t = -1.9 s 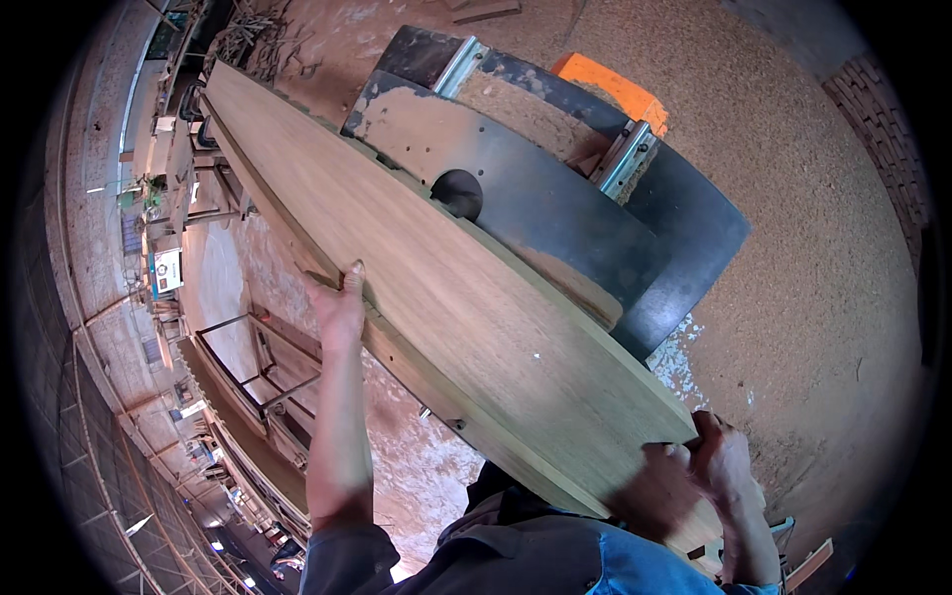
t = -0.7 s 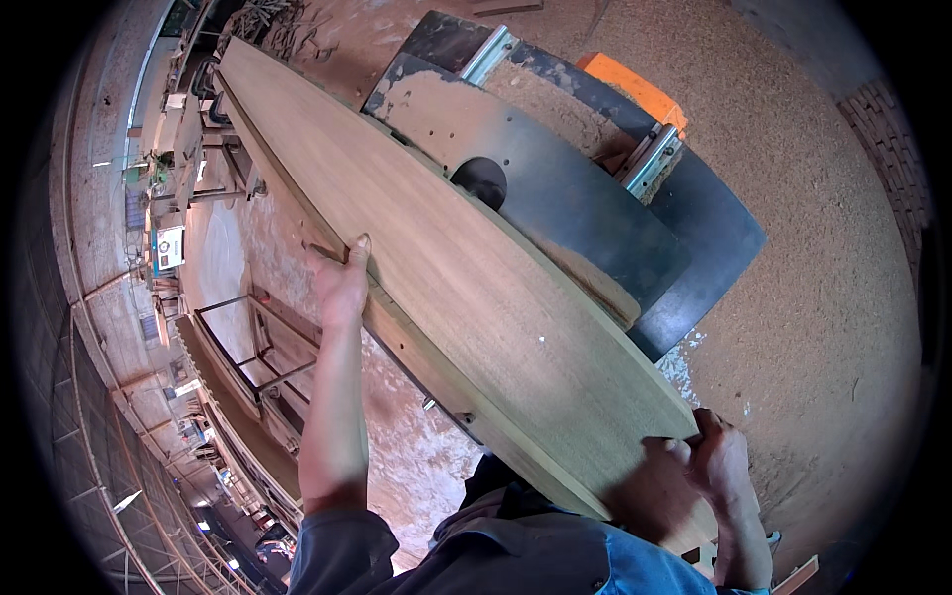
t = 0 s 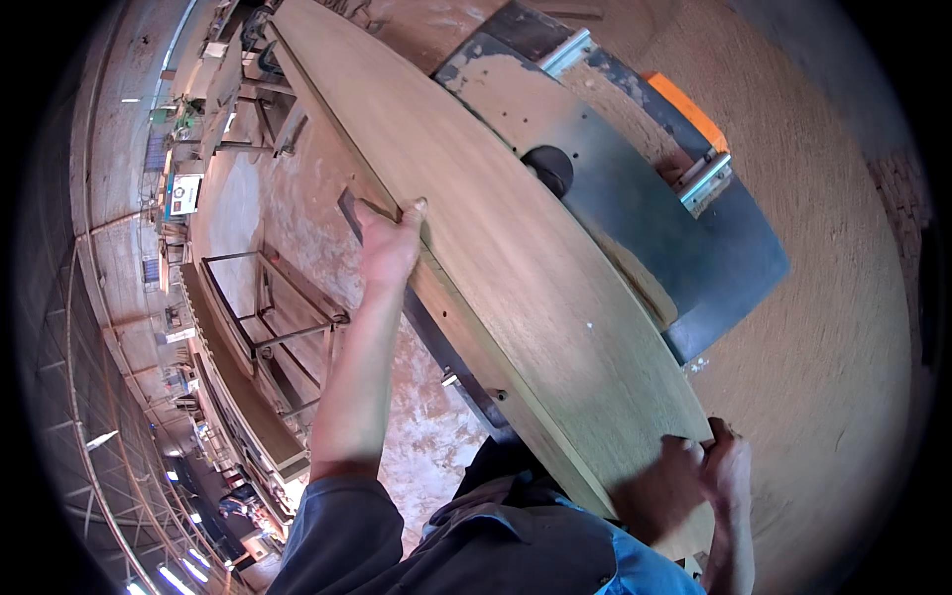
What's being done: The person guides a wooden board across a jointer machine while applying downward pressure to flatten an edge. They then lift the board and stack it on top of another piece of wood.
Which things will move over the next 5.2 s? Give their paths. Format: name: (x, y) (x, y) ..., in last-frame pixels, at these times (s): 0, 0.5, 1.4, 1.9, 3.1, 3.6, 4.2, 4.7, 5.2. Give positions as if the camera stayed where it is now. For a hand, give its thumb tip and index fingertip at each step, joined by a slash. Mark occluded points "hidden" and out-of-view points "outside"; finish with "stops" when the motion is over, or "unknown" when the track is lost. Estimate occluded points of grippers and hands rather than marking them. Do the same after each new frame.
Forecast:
long notched wooden board: (491, 238) (448, 188) (451, 192) (455, 202) (443, 223) (425, 232) (400, 243) (420, 196) (419, 188)
left hand: (421, 201)/(356, 198) (423, 210)/(358, 211) (421, 212)/(359, 213) (406, 203)/(357, 208) (387, 200)/(358, 202) (394, 210)/(367, 200) (385, 314)/(376, 296) (383, 313)/(384, 294) (369, 308)/(372, 295)
right hand: (685, 440)/(705, 433) (682, 432)/(697, 426) (679, 438)/(697, 411) (664, 459)/(681, 425) (641, 521)/(703, 507) (617, 535)/(674, 533) (603, 534)/(662, 525) (617, 536)/(663, 534) (563, 470)/(635, 474)

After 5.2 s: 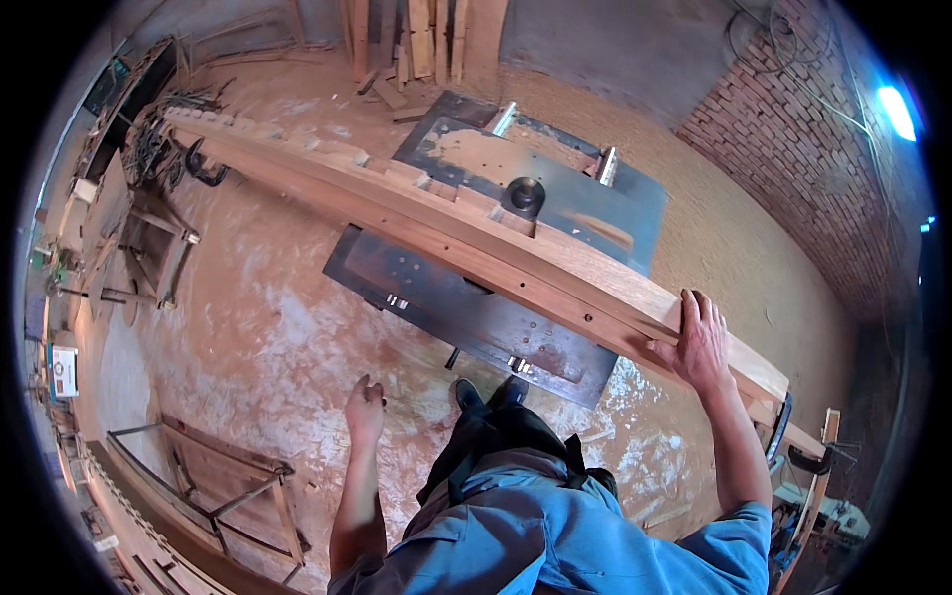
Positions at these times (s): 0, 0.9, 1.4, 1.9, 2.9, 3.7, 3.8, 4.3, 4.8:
long notched wooden board: (454, 211) (326, 137) (361, 146) (47, 253) outside outside outside outside outside
left hand: (375, 385)/(368, 376) (355, 243)/(369, 246) (281, 170)/(324, 134) (279, 231)/(329, 176) (272, 579)/(274, 537) outside outside outside outside
right hand: (655, 341)/(691, 291) (708, 335)/(750, 301) unknown

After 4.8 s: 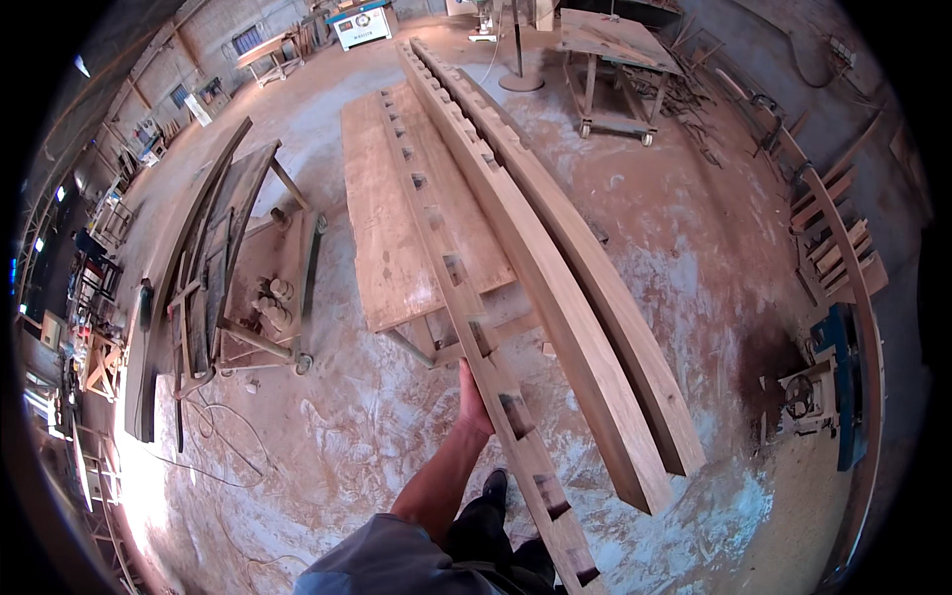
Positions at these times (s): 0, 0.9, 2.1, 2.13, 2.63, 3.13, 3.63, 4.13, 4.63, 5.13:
long notched wooden board: (458, 283) (441, 259) (430, 233) (431, 239) (417, 281) (416, 277) (415, 297) stops
long notched wooden board with knots: (521, 231) (521, 231) (521, 231) (521, 231) (521, 231) (543, 244) (541, 254) (544, 294) (569, 377) (547, 423)
left hand: (466, 358)/(503, 368) (505, 437)/(542, 448) (510, 452)/(548, 446) (509, 452)/(547, 446) (470, 465)/(505, 475) (466, 462)/(501, 468) (470, 524)/(480, 530) (551, 544)/(553, 550) (536, 446)/(558, 453) (546, 399)/(572, 399)
right hand: (589, 511)/(569, 516) (591, 530)/(570, 525) (533, 520)/(568, 489) (531, 520)/(567, 491) (504, 538)/(538, 503) (642, 478)/(671, 448) (631, 470)/(660, 457) (626, 533)/(654, 523) outside unknown

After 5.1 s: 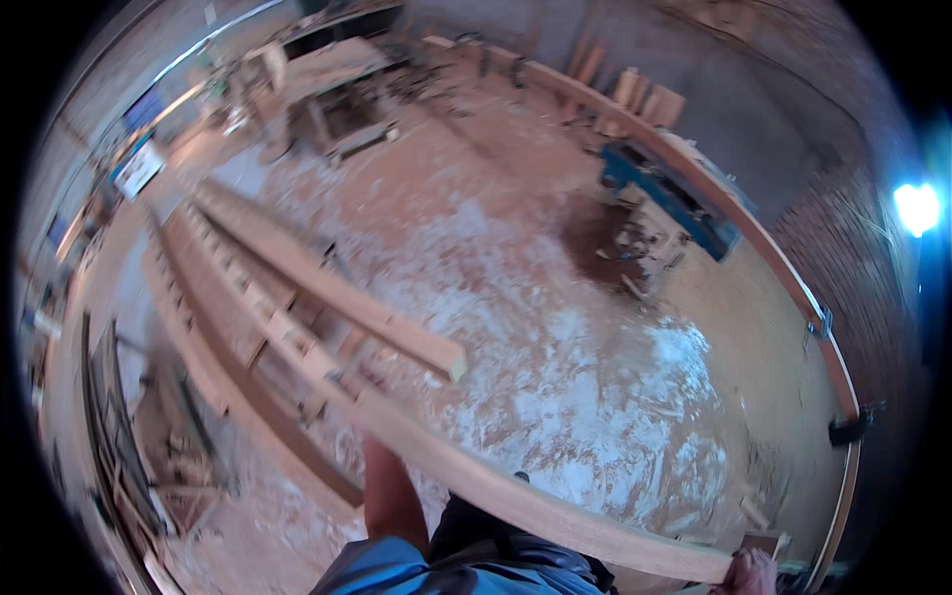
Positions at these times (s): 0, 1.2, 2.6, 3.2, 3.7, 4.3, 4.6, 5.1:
long notched wooden board with knots: (357, 402) (437, 345) (654, 86) (616, 108) (604, 143) (618, 97) stops
left hand: (347, 385)/(367, 374) (468, 269)/(506, 247) (629, 48)/(639, 52) (592, 69)/(601, 80) (592, 84)/(602, 94) (610, 90)/(612, 102) (611, 98)/(613, 105) (618, 106)/(621, 112)
right hand: (713, 585)/(734, 553) (766, 473)/(798, 414) (747, 124)/(761, 146) (706, 141)/(727, 155) (697, 143)/(713, 157) (713, 158)/(720, 174) (725, 172)/(733, 187) (732, 167)/(739, 182)

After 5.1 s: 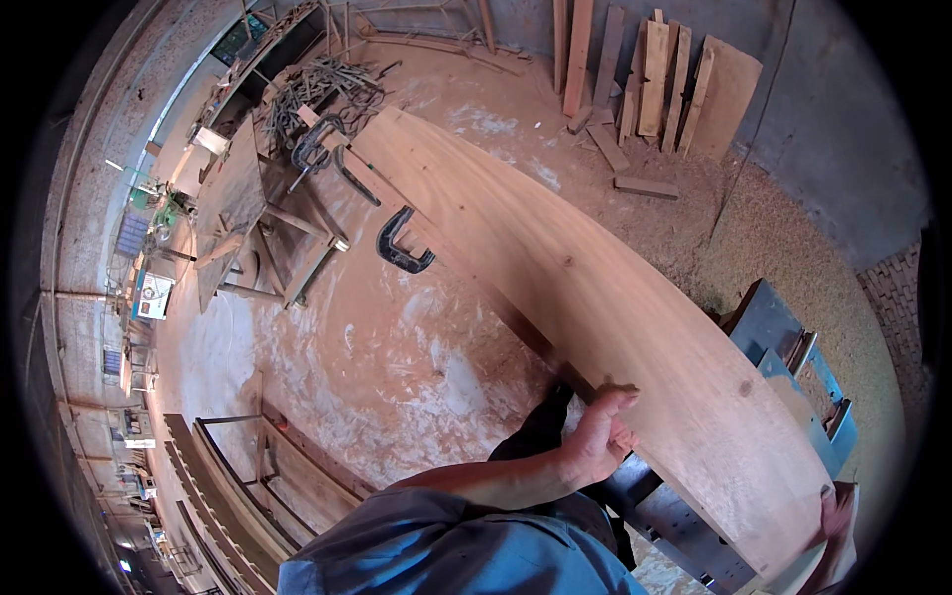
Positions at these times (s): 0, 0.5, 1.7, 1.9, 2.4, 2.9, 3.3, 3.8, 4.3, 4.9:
long notched wooden board with knots: (647, 342) (643, 360) (617, 365) (649, 379) (708, 456) (728, 460) (736, 468) (727, 451) (704, 430) (686, 417)
left hand: (628, 396)/(636, 395) (614, 388)/(624, 392) (634, 324)/(649, 285) (625, 310)/(648, 274) (561, 291)/(594, 264) (566, 297)/(595, 235) (582, 299)/(603, 238) (576, 302)/(596, 239) (569, 287)/(591, 231) (556, 290)/(580, 251)
right hand: (824, 493)/(828, 487) (818, 499)/(824, 481) (789, 534)/(797, 539) (787, 539)/(798, 550) (762, 543)/(791, 544) (765, 522)/(797, 521) (768, 514)/(797, 514) (740, 488)/(779, 476) (700, 437)/(746, 427) (674, 413)/(721, 414)

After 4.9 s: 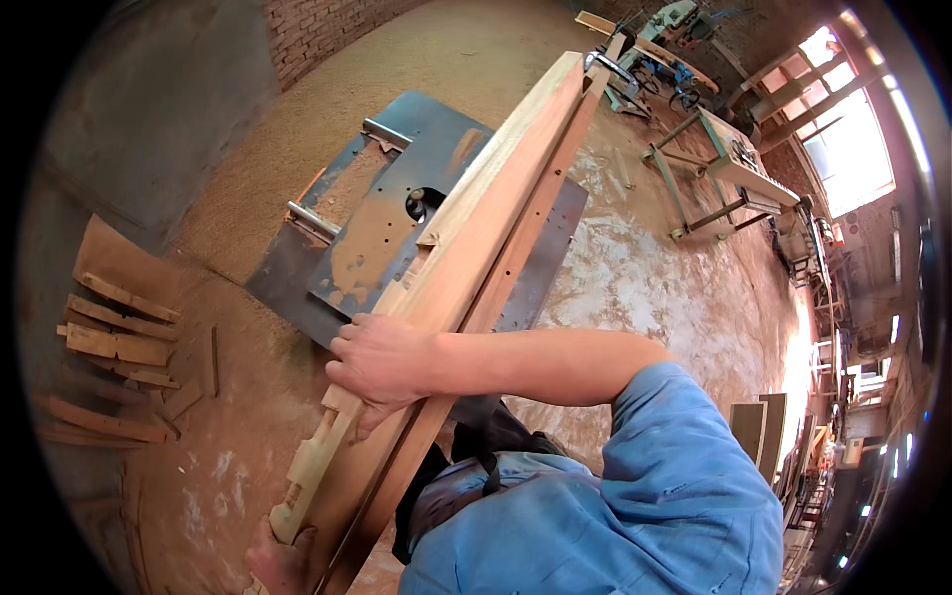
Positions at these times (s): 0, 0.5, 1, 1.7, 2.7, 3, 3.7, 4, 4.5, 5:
long notched wooden board with knots: (379, 387) (308, 515) (310, 525) (321, 502) (372, 405) (387, 385) (371, 398) (360, 405) (371, 339) (386, 281)
left hand: (310, 534)/(271, 519) (285, 548)/(225, 519) (289, 536)/(267, 539) (289, 514)/(280, 523) (274, 519)/(280, 528) (273, 511)/(282, 519) (266, 513)/(270, 521) (260, 508)/(251, 498) (309, 389)/(288, 383) (315, 390)/(281, 388)
right hand: (370, 432)/(361, 368) (351, 408)/(343, 344) (353, 371)/(368, 307) (350, 349)/(374, 296) (337, 380)/(354, 350) (332, 378)/(355, 349) (342, 387)/(338, 345) (349, 399)/(329, 347) (522, 383)/(507, 355) (614, 315)/(608, 311)

